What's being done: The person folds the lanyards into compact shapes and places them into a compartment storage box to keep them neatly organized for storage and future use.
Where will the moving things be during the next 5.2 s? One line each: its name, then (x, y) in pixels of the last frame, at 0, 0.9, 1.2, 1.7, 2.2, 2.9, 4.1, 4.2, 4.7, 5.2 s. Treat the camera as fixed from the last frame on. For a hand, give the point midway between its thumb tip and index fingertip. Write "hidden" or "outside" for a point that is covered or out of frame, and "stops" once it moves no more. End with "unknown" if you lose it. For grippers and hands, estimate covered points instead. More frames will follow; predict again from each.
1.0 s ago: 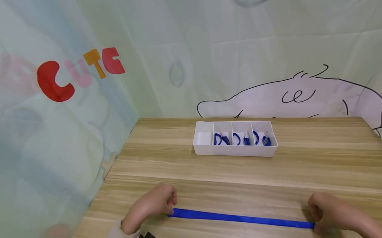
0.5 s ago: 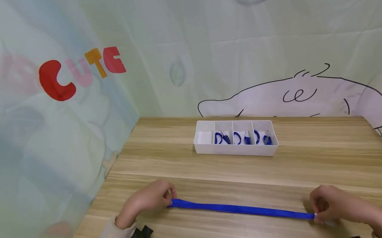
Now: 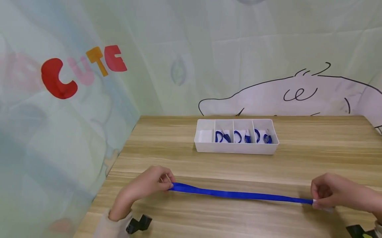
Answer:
blue lanyard with white clip: (244, 196) (242, 187) (241, 186) (238, 182) (237, 182) (235, 186) (235, 181) (234, 180) (233, 181) (233, 176)
left hand: (167, 184) (173, 169) (173, 166) (172, 165) (173, 165) (170, 162) (179, 161) (181, 161) (186, 161) (190, 157)
right hand: (305, 200) (303, 185) (299, 184) (294, 182) (290, 183) (289, 182) (282, 179) (279, 179) (271, 175) (265, 168)

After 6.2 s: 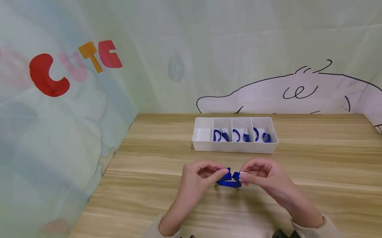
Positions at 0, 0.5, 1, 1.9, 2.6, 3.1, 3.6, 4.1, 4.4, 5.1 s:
blue lanyard with white clip: (230, 182) (229, 182) (231, 182) (230, 172) (231, 170) (235, 167) (242, 161) (248, 153) (247, 151) (240, 151)
left hand: (219, 168) (225, 170) (225, 167) (225, 169) (221, 167) (220, 166) (218, 172) (213, 165) (206, 158) (196, 153)
right hand: (233, 173) (226, 174) (227, 169) (226, 168) (229, 165) (238, 162) (254, 155) (269, 146) (271, 143) (265, 150)

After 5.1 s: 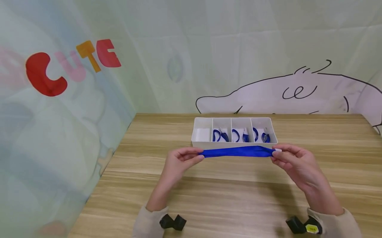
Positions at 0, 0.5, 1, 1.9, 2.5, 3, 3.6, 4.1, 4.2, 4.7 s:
blue lanyard with white clip: (240, 151) (237, 153) (235, 152) (237, 155) (237, 164) (237, 165) (237, 163) (236, 165) stops
left hand: (195, 153) (193, 151) (195, 150) (207, 156) (221, 164) (226, 168) stops
right hand: (265, 150) (260, 153) (254, 154) (246, 159) (235, 166) (231, 169) (229, 167) (229, 168) (228, 168) (231, 166)

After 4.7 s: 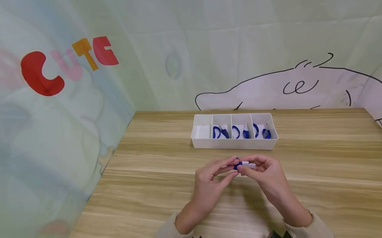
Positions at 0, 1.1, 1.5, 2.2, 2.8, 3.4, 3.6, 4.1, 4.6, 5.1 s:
left hand: (228, 165) (220, 162) (217, 158) (215, 164) (215, 162) (215, 161) (215, 160) (215, 160) (217, 161) (223, 164)
right hand: (231, 164) (242, 163) (243, 162) (245, 161) (245, 160) (243, 160) (243, 161) (241, 161) (239, 162) (235, 163)

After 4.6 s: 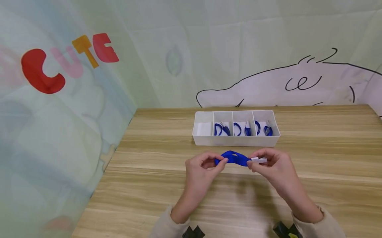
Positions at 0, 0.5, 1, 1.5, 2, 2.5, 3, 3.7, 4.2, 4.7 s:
blue lanyard with white clip: (236, 158) (237, 158) (240, 158) (239, 159) (237, 157) (236, 156) (237, 157) (235, 162) (239, 159) (240, 149)
left hand: (218, 159) (224, 161) (230, 162) (228, 160) (225, 158) (222, 157) (222, 158) (224, 160) (226, 156) (218, 149)
right hand: (241, 159) (237, 160) (232, 163) (231, 163) (229, 163) (228, 165) (226, 166) (230, 165) (232, 160) (233, 149)

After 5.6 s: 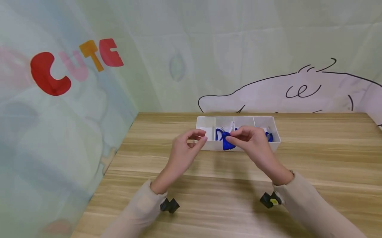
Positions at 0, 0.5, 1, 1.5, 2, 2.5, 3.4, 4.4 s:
blue lanyard with white clip: (228, 141) (221, 135) (217, 132) (215, 129) (212, 128) (206, 130) (203, 134) hidden
left hand: (200, 136) (193, 127) stops
right hand: (219, 138) (213, 132) (209, 129) (207, 126) (204, 125) (199, 126) (198, 129) (195, 128)

